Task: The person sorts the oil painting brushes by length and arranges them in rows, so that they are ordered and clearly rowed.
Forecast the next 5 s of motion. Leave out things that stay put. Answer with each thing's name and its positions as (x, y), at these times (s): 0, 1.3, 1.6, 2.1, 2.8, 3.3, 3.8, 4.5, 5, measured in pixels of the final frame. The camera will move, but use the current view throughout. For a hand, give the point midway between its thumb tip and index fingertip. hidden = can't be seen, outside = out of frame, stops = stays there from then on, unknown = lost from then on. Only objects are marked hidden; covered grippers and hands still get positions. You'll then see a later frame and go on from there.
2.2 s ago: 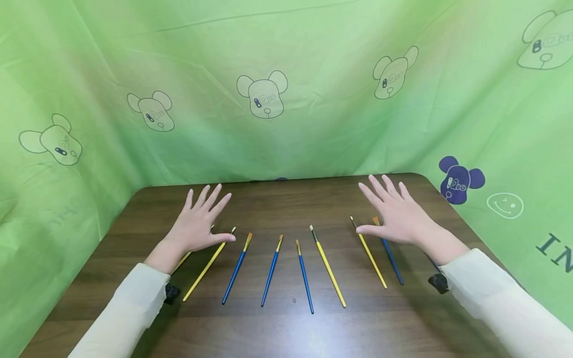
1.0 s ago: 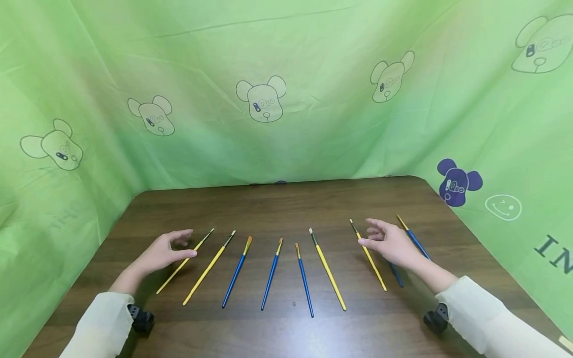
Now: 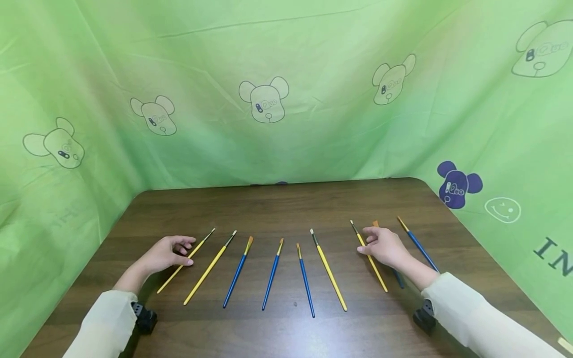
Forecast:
thin yellow paintbrush: (186, 261) (188, 261) (187, 261) (187, 261) (194, 255) (208, 246) (227, 237) (257, 228) (277, 222)
thin yellow paintbrush: (369, 256) (369, 255) (370, 256) (368, 255) (364, 252) (359, 247) (354, 240) (345, 231) (336, 224)
left hand: (210, 252) (211, 254) (211, 254) (210, 253) (215, 248) (228, 238) (246, 230) (275, 222) (296, 216)
right hand: (376, 241) (375, 243) (375, 243) (374, 244) (371, 241) (366, 235) (361, 228) (355, 220) (346, 212)

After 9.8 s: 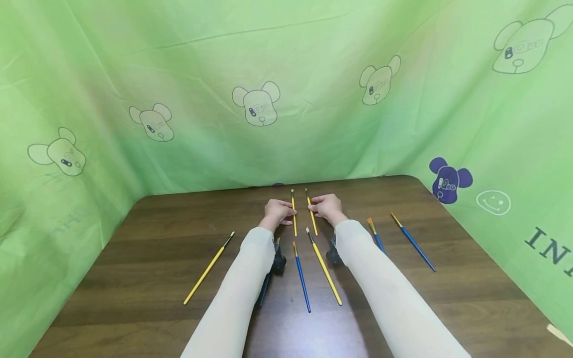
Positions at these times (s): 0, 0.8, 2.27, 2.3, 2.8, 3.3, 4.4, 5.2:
left hand: (310, 210) (307, 209) (243, 235) (242, 236) (230, 249) (230, 256) stops
right hand: (325, 204) (329, 204) (339, 231) (339, 233) (337, 249) (335, 254) (332, 261) (335, 261)

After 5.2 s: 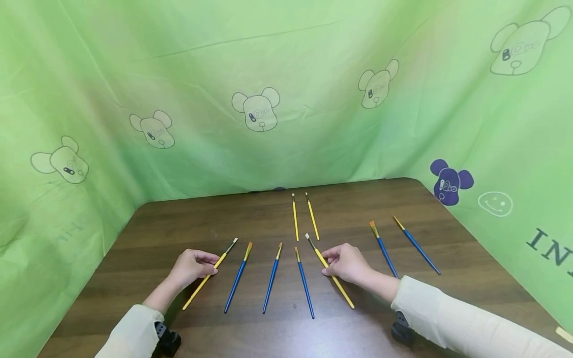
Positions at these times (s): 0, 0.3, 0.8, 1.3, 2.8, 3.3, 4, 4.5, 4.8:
long yellow paintbrush: (209, 273) (210, 273) (211, 270) (218, 258) (271, 216) stops
long yellow paintbrush: (329, 271) (330, 270) (330, 268) (331, 260) (334, 215) (333, 211) (329, 212) stops
left hand: (233, 265) (232, 264) (234, 261) (240, 249) (287, 209) stops
right hand: (337, 265) (338, 265) (340, 263) (341, 254) (346, 210) (345, 206) (342, 208) stops

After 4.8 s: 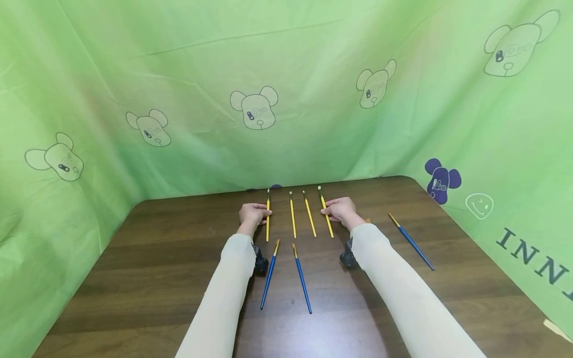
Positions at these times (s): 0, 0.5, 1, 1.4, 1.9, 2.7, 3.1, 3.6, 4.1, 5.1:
left hand: (285, 210) (285, 211) (285, 210) (285, 210) (285, 210) (285, 210) (282, 210) (283, 228) (284, 246) (290, 264)
right hand: (338, 208) (337, 208) (338, 207) (338, 207) (337, 207) (338, 206) (341, 207) (339, 214) (327, 240) (312, 266)

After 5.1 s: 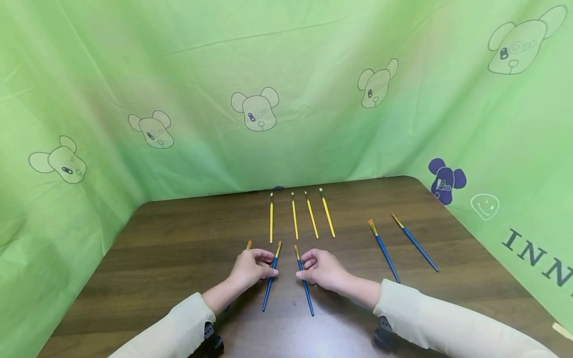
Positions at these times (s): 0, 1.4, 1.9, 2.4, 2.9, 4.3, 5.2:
blue paintbrush with gold ferrule: (271, 276) (271, 276) (270, 274) (275, 278) (288, 280) (304, 286) (304, 282)
blue paintbrush with gold ferrule: (304, 280) (307, 278) (307, 276) (314, 276) (321, 274) stops
left hand: (292, 266) (292, 270) (289, 269) (294, 269) (306, 272) (320, 278) (318, 274)
right hand: (314, 268) (316, 273) (320, 271) (327, 270) (333, 267) (338, 272) (336, 270)

